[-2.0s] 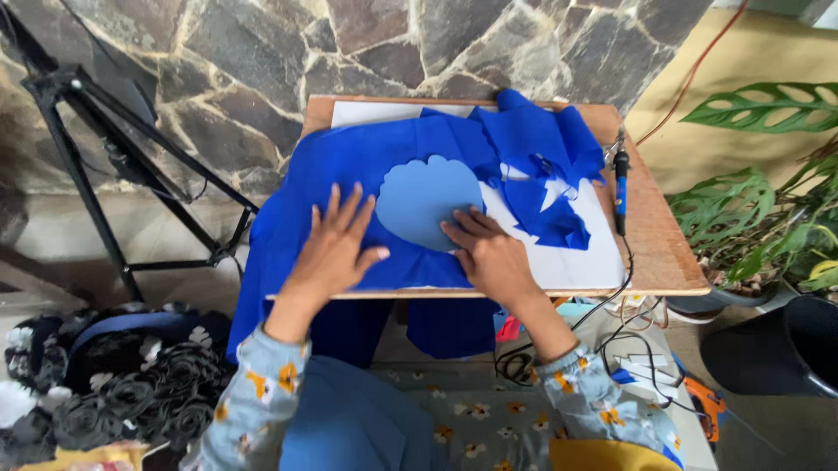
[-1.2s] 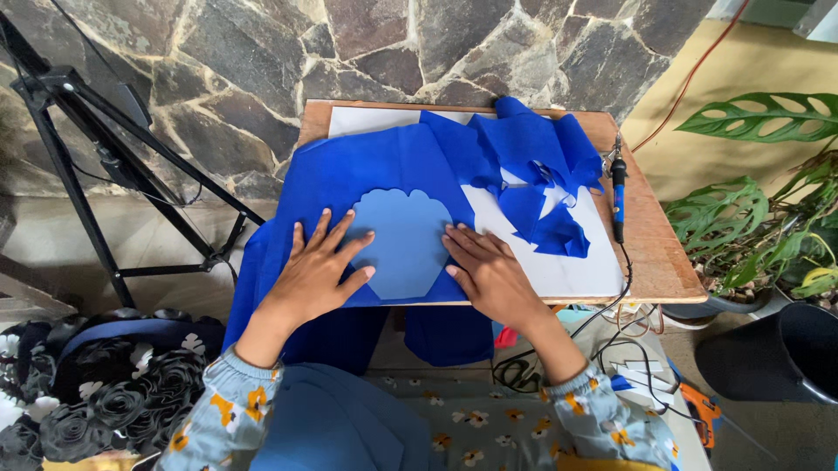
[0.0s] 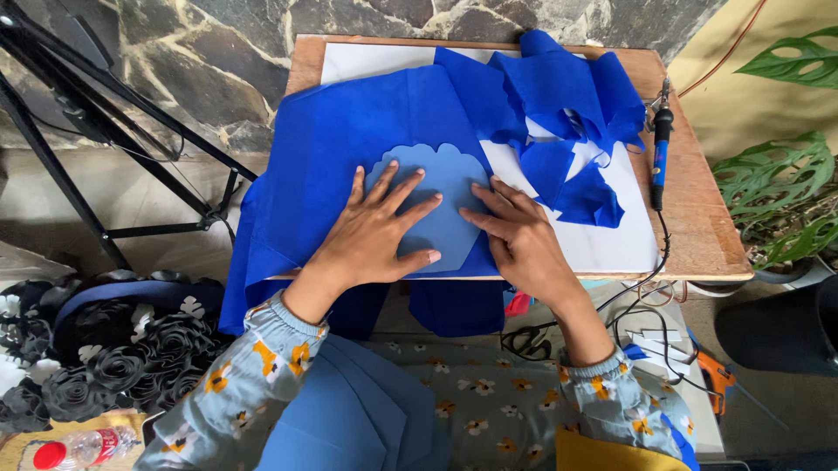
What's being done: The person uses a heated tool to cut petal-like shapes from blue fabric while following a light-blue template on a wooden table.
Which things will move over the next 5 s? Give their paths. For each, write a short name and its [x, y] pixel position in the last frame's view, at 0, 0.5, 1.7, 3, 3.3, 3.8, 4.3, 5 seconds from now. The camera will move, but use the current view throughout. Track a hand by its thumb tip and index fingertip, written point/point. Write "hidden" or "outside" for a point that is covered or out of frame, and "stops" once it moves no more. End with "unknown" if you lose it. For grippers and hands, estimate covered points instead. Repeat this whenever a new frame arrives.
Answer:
light-blue petal template: [429, 207] [419, 188] [421, 193] stops
royal-blue fabric sheet: [367, 141] [367, 141] [367, 141] [385, 122] [385, 115] [381, 127] stops
blue and black soldering iron: [660, 152] [660, 152] [660, 152] [660, 152] [660, 152] [667, 150] [686, 150] [630, 206]
left hand: [434, 256]/[439, 201] [425, 237]/[429, 182] [426, 247]/[435, 189] [429, 243]/[443, 192] [431, 244]/[443, 191] [433, 243]/[447, 193] stops
right hand: [494, 229]/[460, 210] [474, 216]/[451, 193] [459, 224]/[454, 203] [485, 80]/[498, 63] [560, 73]/[560, 53] [671, 143]/[674, 148] [695, 133]/[690, 142] [590, 192]/[599, 183]

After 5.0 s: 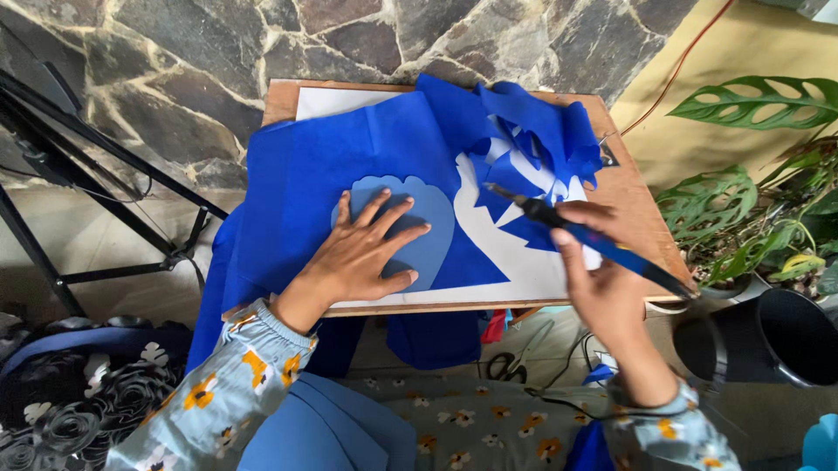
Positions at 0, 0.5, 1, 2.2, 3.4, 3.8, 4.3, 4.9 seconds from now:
blue and black soldering iron: [589, 237] [553, 246] [553, 247] [523, 233] [489, 244] [465, 255] [444, 277] [425, 299]
right hand: [553, 225]/[561, 217] [535, 236]/[541, 226] [537, 237]/[542, 227] [502, 225]/[511, 219] [482, 234]/[493, 231] [470, 244]/[482, 241] [456, 263]/[469, 259] [447, 281]/[461, 276]

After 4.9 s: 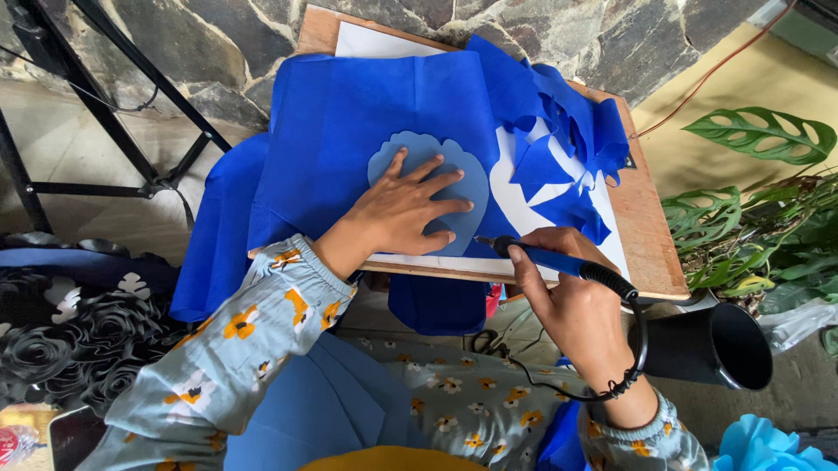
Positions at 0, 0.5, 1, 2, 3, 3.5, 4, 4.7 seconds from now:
blue and black soldering iron: [550, 259] [542, 272] [541, 279] [557, 262] [554, 202] [552, 180] [549, 166] [544, 149]
right hand: [515, 250]/[530, 247] [506, 262]/[521, 256] [506, 267]/[518, 259] [521, 252]/[532, 250] [526, 197]/[537, 200] [527, 176]/[540, 181] [523, 163]/[535, 166] [518, 147]/[528, 148]

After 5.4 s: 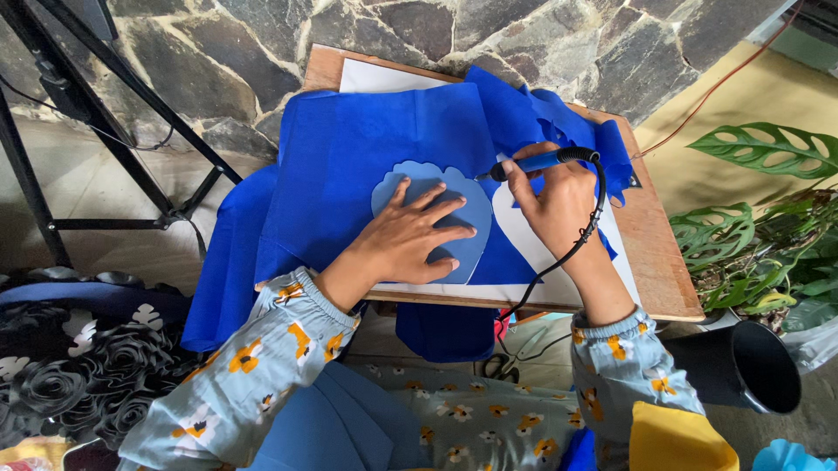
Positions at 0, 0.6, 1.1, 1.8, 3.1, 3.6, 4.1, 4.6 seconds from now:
blue and black soldering iron: [534, 162] [527, 159] [520, 150] [509, 145] [498, 141] [486, 138] [479, 136] [469, 133]
left hand: [451, 265]/[470, 237] [452, 265]/[469, 237] [451, 264]/[470, 236] [450, 265]/[470, 237] [452, 264]/[465, 220] [453, 260]/[455, 222] [453, 261]/[453, 223] [450, 261]/[448, 228]
right hand: [506, 162]/[517, 162] [503, 161]/[513, 162] [498, 153]/[507, 155] [482, 148]/[493, 148] [471, 143]/[480, 144] [459, 139]/[469, 139] [450, 137]/[460, 137] [440, 135]/[448, 136]

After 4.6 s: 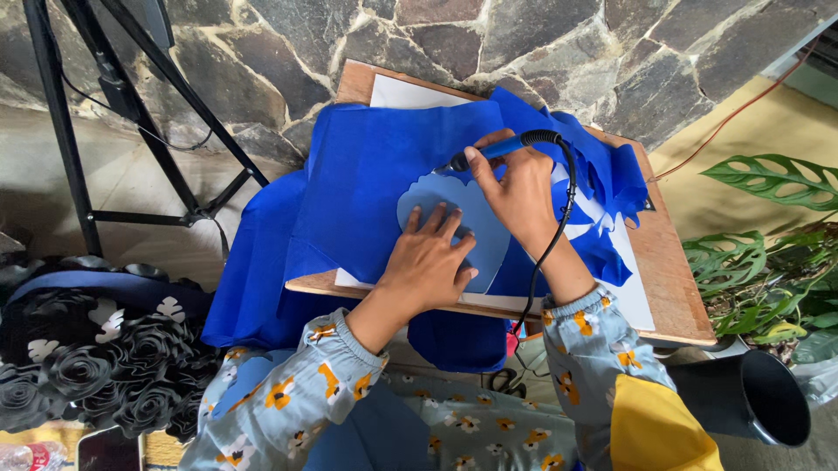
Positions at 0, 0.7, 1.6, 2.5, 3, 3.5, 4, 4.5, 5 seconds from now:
blue and black soldering iron: [498, 149] [493, 150] [492, 157] [488, 163] [485, 162] [483, 168] [484, 174] [485, 180] [488, 185]
left hand: [471, 271]/[469, 239] [472, 269]/[470, 238] [464, 270]/[462, 234] [469, 269]/[457, 241] [462, 278]/[457, 251] [457, 281]/[456, 251] [458, 282]/[456, 259] stops
right hand: [470, 150]/[478, 151] [465, 152]/[471, 153] [462, 159]/[469, 158] [454, 167]/[461, 166] [451, 168]/[457, 166] [446, 176]/[451, 170] [447, 181]/[453, 179] [449, 189]/[454, 186] [451, 197]/[457, 192]

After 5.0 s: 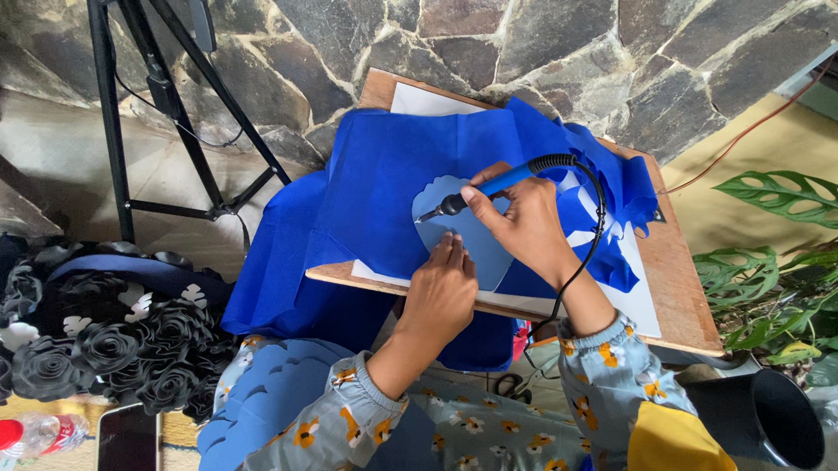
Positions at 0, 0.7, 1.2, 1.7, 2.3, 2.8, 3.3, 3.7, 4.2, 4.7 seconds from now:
blue and black soldering iron: [500, 183] [565, 186] [682, 300] [594, 401] [489, 302] [481, 293] [487, 299] [497, 306] [512, 319] [522, 327]
left hand: [469, 279]/[464, 257] [457, 268]/[460, 259] [443, 247]/[453, 226] [447, 249]/[464, 216] [447, 239]/[466, 216] [451, 233]/[468, 216] [449, 234]/[468, 216] [449, 247]/[456, 221] [447, 255]/[462, 220] [448, 262]/[466, 219]
right hand: [465, 193]/[470, 189] [531, 182]/[535, 177] [648, 281]/[659, 278] [552, 385]/[563, 370] [463, 286]/[475, 278] [458, 272]/[467, 268] [464, 277]/[472, 275] [467, 289]/[480, 284] [483, 300]/[493, 295] [493, 309]/[505, 302]

